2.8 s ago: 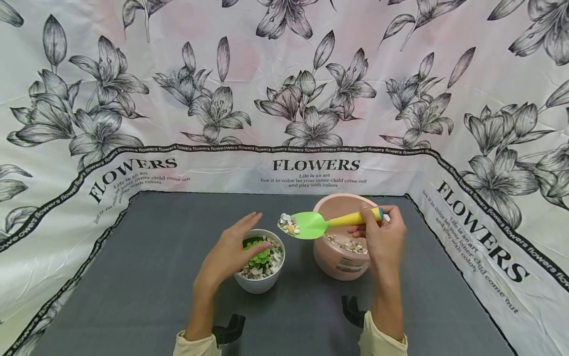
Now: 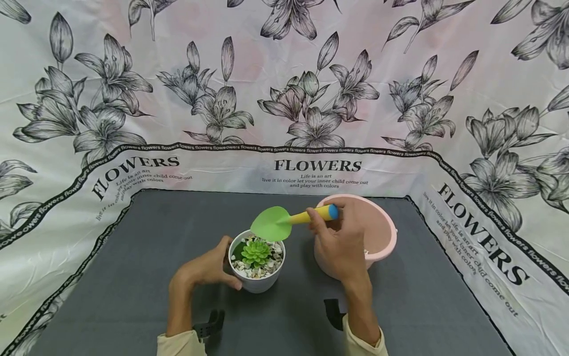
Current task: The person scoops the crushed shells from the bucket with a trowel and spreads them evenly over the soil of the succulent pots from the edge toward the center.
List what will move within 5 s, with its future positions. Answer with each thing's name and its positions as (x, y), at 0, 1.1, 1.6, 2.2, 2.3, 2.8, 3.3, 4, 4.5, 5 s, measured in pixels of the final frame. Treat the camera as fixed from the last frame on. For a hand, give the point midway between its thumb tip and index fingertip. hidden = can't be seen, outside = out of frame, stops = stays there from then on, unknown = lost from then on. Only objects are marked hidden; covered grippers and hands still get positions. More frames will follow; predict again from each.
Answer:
green trowel with yellow and blue handle: (294, 220) (369, 235) (357, 231) (363, 228) (367, 227) (380, 226) (379, 223) (336, 225) (301, 231) (268, 236)
left hand: (247, 262) (334, 233) (332, 236) (330, 235) (330, 236) (330, 236) (317, 230) (271, 228) (251, 242) (249, 253)
right hand: (321, 209) (380, 224) (374, 223) (393, 217) (398, 218) (418, 216) (422, 212) (373, 207) (334, 210) (285, 214)

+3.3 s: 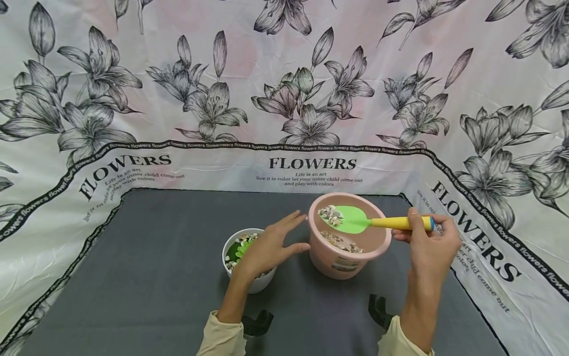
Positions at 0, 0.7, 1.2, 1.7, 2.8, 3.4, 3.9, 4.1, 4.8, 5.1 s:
green trowel with yellow and blue handle: (374, 222) (331, 225) (296, 231) (263, 237) (265, 227) (342, 205) (363, 230) (359, 233) (351, 227) (358, 227)
left hand: (312, 230) (266, 228) (245, 242) (243, 254) (246, 260) (267, 235) (326, 235) (331, 240) stops
right hand: (417, 211) (369, 207) (329, 209) (280, 214) (276, 217) (368, 194) (375, 218) (372, 220) (371, 218) (386, 220)

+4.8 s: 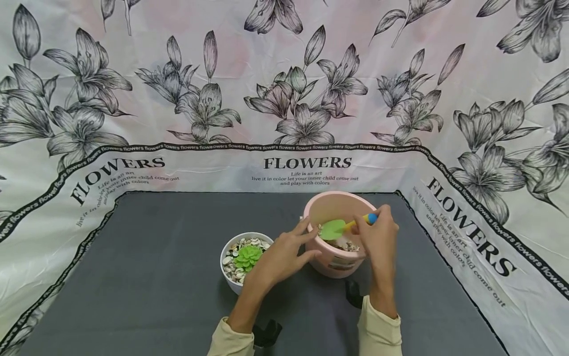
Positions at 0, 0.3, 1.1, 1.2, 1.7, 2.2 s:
green trowel with yellow and blue handle: (347, 226) (354, 226) (366, 222) (364, 222) (338, 223) (285, 232)
left hand: (324, 239) (323, 239) (317, 237) (312, 235) (269, 234) (244, 254)
right hand: (366, 216) (381, 218) (403, 215) (403, 213) (376, 212) (314, 212)

